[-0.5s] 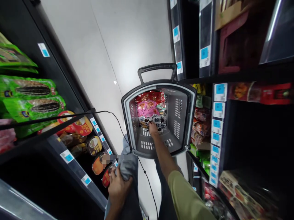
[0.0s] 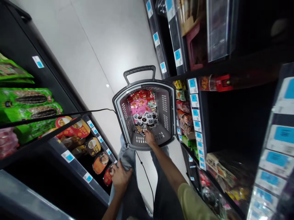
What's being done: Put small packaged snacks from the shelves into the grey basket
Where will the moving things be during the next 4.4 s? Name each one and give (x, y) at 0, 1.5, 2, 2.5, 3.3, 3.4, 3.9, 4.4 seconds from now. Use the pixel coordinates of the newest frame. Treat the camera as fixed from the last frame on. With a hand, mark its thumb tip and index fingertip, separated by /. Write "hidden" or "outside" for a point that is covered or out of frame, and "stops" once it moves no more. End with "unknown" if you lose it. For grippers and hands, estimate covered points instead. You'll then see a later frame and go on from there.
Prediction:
right hand: (146, 135)/(144, 133) outside unknown

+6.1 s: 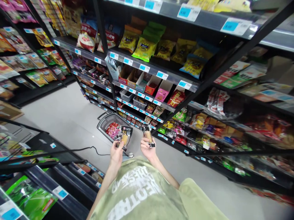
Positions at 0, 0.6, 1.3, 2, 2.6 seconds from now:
black snack packet with brown snack: (148, 135) (147, 136) (146, 135) (139, 130) hidden
black snack packet with brown snack: (124, 137) (115, 141) (121, 141) (123, 139) (107, 138)
left hand: (123, 141)/(120, 143) (121, 147)/(118, 141) (121, 145)/(121, 142) (122, 143)/(120, 139) (105, 139)/(105, 140)
right hand: (151, 137)/(147, 136) (150, 138)/(146, 136) (148, 139)/(145, 139) (140, 130)/(139, 130) unknown

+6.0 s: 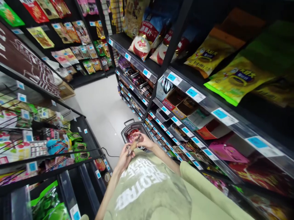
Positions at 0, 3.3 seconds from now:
black snack packet with brown snack: (134, 145) (177, 128)
left hand: (132, 148)/(132, 144) (134, 155)/(136, 156)
right hand: (135, 145)/(133, 135) (177, 130)/(178, 128)

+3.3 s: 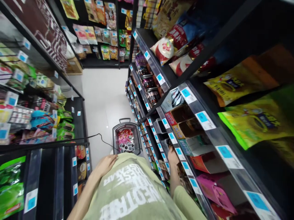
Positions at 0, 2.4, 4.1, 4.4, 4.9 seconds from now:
small white packet with dark round snack: hidden hidden (116, 171) (128, 160) (124, 160)
right hand: (169, 146)/(170, 144) (125, 148)/(123, 148) (112, 168)/(116, 160) (126, 159)/(129, 152) (122, 157)/(126, 151)

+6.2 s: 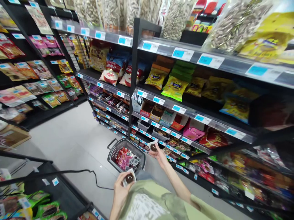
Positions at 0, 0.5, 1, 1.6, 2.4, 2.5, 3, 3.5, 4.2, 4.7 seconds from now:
small white packet with dark round snack: (153, 147) (158, 147) (156, 154) (158, 147) (154, 143) (155, 143) (149, 135) hidden hidden hidden
small white packet with dark round snack: (129, 178) (138, 168) (146, 163) (145, 170) (138, 175) (138, 174) (133, 174) (127, 175) (129, 168) (129, 166)
left hand: (134, 180)/(131, 172) (141, 171)/(140, 163) (147, 166)/(150, 159) (147, 173)/(149, 165) (140, 177)/(140, 170) (140, 177)/(141, 170) (135, 177)/(135, 170) (130, 176)/(128, 170) (132, 169)/(130, 163) (133, 168)/(130, 161)
right hand: (155, 144)/(150, 149) (154, 148)/(155, 145) (156, 157)/(155, 149) (155, 150)/(154, 143) (152, 142)/(157, 146) (152, 142)/(158, 147) (148, 134)/(151, 136) (145, 122)/(143, 124) (143, 124)/(143, 126) (143, 132)/(143, 130)

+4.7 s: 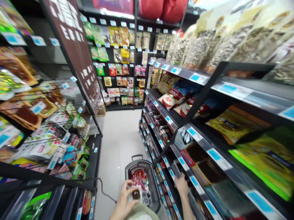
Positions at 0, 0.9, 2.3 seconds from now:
small white packet with dark round snack: (136, 194) (139, 182) (136, 180)
left hand: (137, 201)/(139, 190) (139, 187)/(138, 179) (133, 176)/(136, 178)
right hand: (172, 172)/(174, 171) (142, 185)/(136, 188) (140, 179)/(140, 187)

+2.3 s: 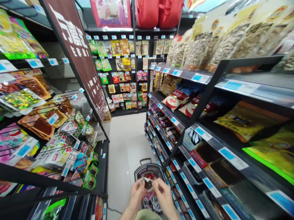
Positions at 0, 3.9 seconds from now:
left hand: (144, 180)/(147, 182) outside
right hand: (152, 183)/(152, 191) (156, 199)/(157, 194)

